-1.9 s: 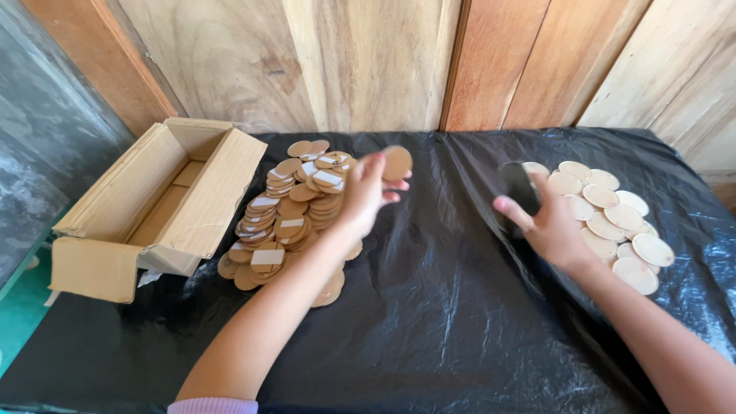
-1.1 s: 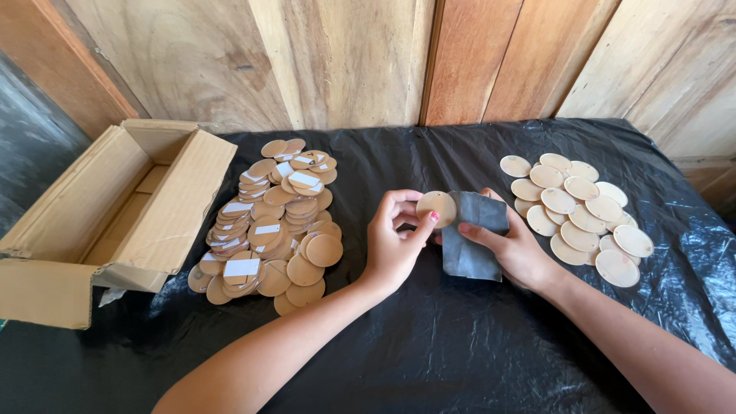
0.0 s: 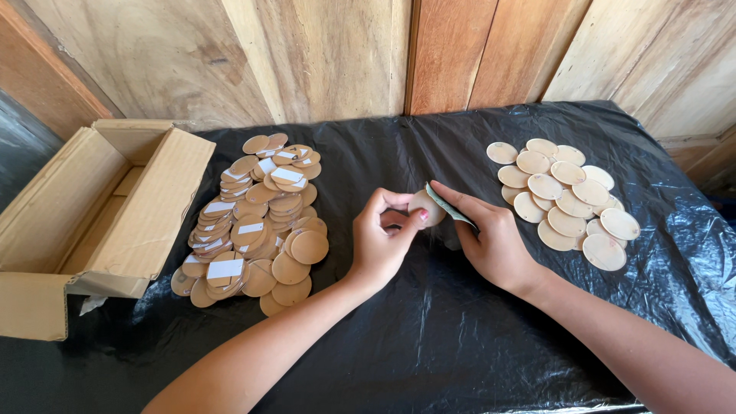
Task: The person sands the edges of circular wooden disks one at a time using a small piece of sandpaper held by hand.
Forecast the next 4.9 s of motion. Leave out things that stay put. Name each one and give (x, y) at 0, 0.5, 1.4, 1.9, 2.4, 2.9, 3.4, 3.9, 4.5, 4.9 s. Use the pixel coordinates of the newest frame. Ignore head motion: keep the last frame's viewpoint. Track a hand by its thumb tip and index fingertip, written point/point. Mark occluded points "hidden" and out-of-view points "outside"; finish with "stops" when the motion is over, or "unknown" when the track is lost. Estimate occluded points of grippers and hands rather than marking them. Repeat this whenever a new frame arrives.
round wooden disk: (425, 208) (422, 205) (424, 207) (419, 205) (397, 190) (378, 192) (376, 204) (382, 208) (399, 224) (388, 217)
small piece of sandpaper: (450, 207) (449, 209) (450, 220) (448, 213) (425, 207) (410, 199) (416, 220) (414, 223) (415, 218) (414, 229)
left hand: (423, 211)/(409, 201) (418, 207)/(403, 198) (430, 214)/(417, 206) (424, 211)/(418, 207) (405, 198)/(403, 188) (384, 199)/(366, 179) (374, 214)/(359, 210) (381, 215)/(366, 202) (398, 229)/(387, 213) (386, 219)/(382, 204)
right hand: (459, 219)/(433, 188) (460, 221)/(433, 185) (445, 215)/(435, 193) (463, 225)/(431, 190) (437, 225)/(408, 176) (404, 221)/(392, 169) (416, 226)/(401, 188) (432, 232)/(401, 190) (435, 233)/(400, 187) (436, 249)/(403, 200)

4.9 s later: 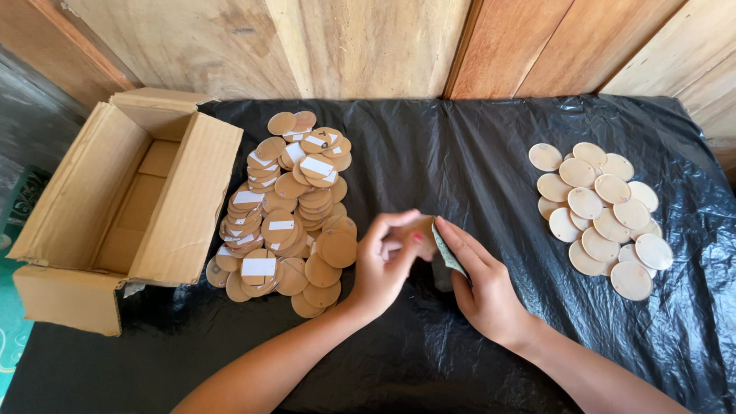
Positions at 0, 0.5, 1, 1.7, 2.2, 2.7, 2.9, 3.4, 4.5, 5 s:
round wooden disk: (421, 235) (431, 244) (429, 244) (423, 224) (424, 233) (418, 225) (431, 250) (429, 248) (426, 241) (417, 228)
left hand: (420, 238)/(416, 219) (432, 247)/(424, 226) (429, 241)/(423, 227) (414, 230)/(407, 211) (420, 238)/(414, 221) (410, 228)/(405, 213) (432, 248)/(428, 231) (430, 246)/(426, 227) (432, 248)/(423, 224) (419, 237)/(410, 215)
right hand: (464, 269)/(439, 223) (464, 260)/(437, 218) (445, 256)/(436, 224) (459, 255)/(441, 219) (456, 259)/(438, 216) (455, 263)/(436, 219) (458, 261)/(441, 215) (450, 261)/(438, 219) (460, 258)/(438, 214) (461, 265)/(436, 215)

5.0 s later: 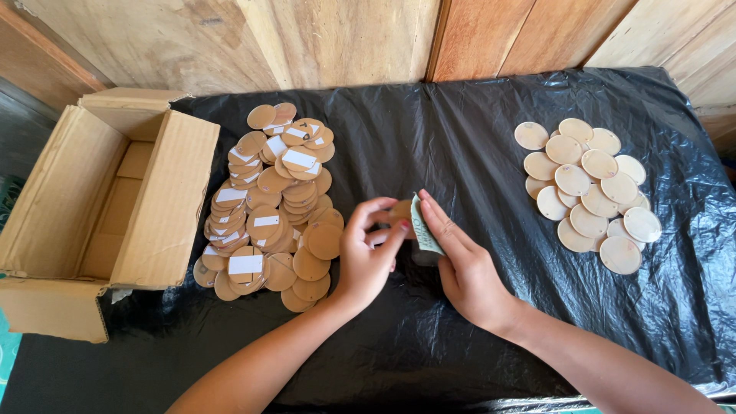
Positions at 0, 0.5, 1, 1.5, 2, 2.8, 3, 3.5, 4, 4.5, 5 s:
round wooden disk: (403, 215) (396, 208) (409, 225) (406, 222) (403, 219) (396, 223) (400, 226) (406, 245) (407, 235) (398, 217) (409, 235)
left hand: (405, 224)/(395, 202) (409, 224)/(384, 197) (417, 237)/(410, 202) (414, 231)/(405, 212) (409, 226)/(399, 211) (411, 229)/(403, 201) (412, 234)/(401, 207) (425, 252)/(425, 244) (418, 239)/(420, 222) (392, 214)/(390, 205) (428, 249)/(417, 211)
right hand: (448, 249)/(419, 200) (436, 263)/(415, 210) (447, 253)/(424, 201) (449, 250)/(421, 200) (446, 254)/(419, 205) (441, 263)/(415, 209) (445, 264)/(419, 207) (443, 254)/(414, 210) (450, 257)/(422, 205) (443, 266)/(415, 210) (448, 263)/(429, 202)

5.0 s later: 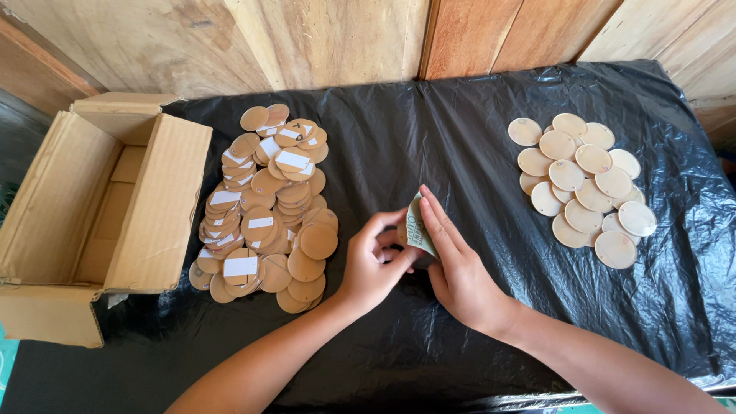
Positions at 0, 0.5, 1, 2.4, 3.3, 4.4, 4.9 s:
round wooden disk: (403, 233) (390, 210) (394, 211) (398, 240) (400, 231) (392, 217) (393, 214)
small piece of sandpaper: (419, 229) (404, 235) (409, 231) (415, 235) (414, 228) (408, 238) (407, 238)
left hand: (422, 247)/(410, 209) (395, 219)/(385, 192) (398, 220)/(391, 201) (414, 240)/(423, 235) (414, 241)/(405, 209) (395, 220)/(391, 199) (394, 219)/(388, 202)
right hand: (441, 260)/(420, 200) (434, 267)/(408, 208) (441, 262)/(415, 203) (446, 262)/(413, 206) (444, 262)/(416, 200) (438, 266)/(406, 207) (437, 267)/(407, 208)

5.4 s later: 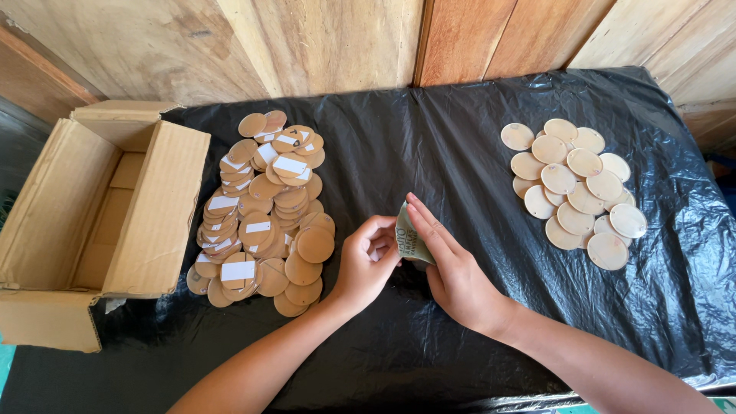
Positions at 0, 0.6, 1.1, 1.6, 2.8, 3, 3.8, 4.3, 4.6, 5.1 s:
round wooden disk: (393, 235) (390, 236) (393, 224) (390, 213) (386, 213) (392, 218) (394, 235) (393, 236) (392, 237) (390, 227)
left hand: (407, 240)/(406, 222) (407, 239)/(406, 216) (402, 232)/(394, 210) (394, 223)/(384, 203) (382, 224)/(375, 205) (393, 229)/(391, 207) (410, 248)/(405, 234) (412, 256)/(413, 230) (409, 250)/(407, 219) (400, 233)/(395, 220)
right hand: (439, 264)/(406, 207) (438, 267)/(406, 207) (439, 263)/(413, 202) (438, 264)/(410, 205) (433, 271)/(411, 209) (438, 267)/(418, 206) (446, 266)/(421, 209) (438, 263)/(419, 203) (439, 267)/(418, 205) (443, 265)/(416, 211)

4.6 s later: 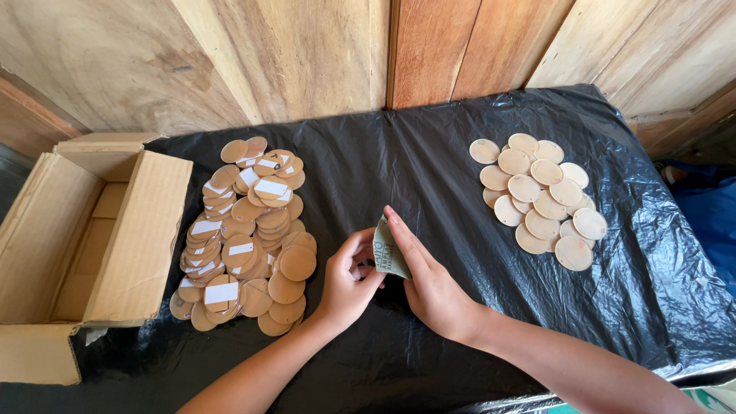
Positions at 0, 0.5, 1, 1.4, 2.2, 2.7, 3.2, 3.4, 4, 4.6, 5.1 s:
round wooden disk: (371, 251) (368, 241) (371, 240) (367, 232) (359, 229) (371, 248) (365, 235) (361, 231) (362, 230) (364, 229) hidden
small piece of sandpaper: (389, 251) (385, 252) (386, 248) (384, 250) (377, 260) (387, 249) (381, 257) (379, 254) (383, 248) (379, 252) (387, 245)
left hand: (388, 262)/(385, 232) (378, 246)/(373, 234) (383, 255)/(374, 225) (378, 246)/(365, 226) (360, 240)/(350, 223) (389, 260)/(383, 245) (367, 247)/(360, 229) (366, 244)/(357, 227) (378, 250)/(369, 230) (363, 241)/(355, 232) (371, 249)/(368, 242)
right hand: (416, 276)/(391, 217) (419, 274)/(388, 223) (420, 274)/(388, 222) (415, 275)/(385, 224) (412, 281)/(377, 233) (418, 275)/(386, 219) (410, 281)/(380, 232) (408, 277)/(376, 231) (412, 276)/(379, 226) (416, 275)/(383, 232) (422, 278)/(391, 225)

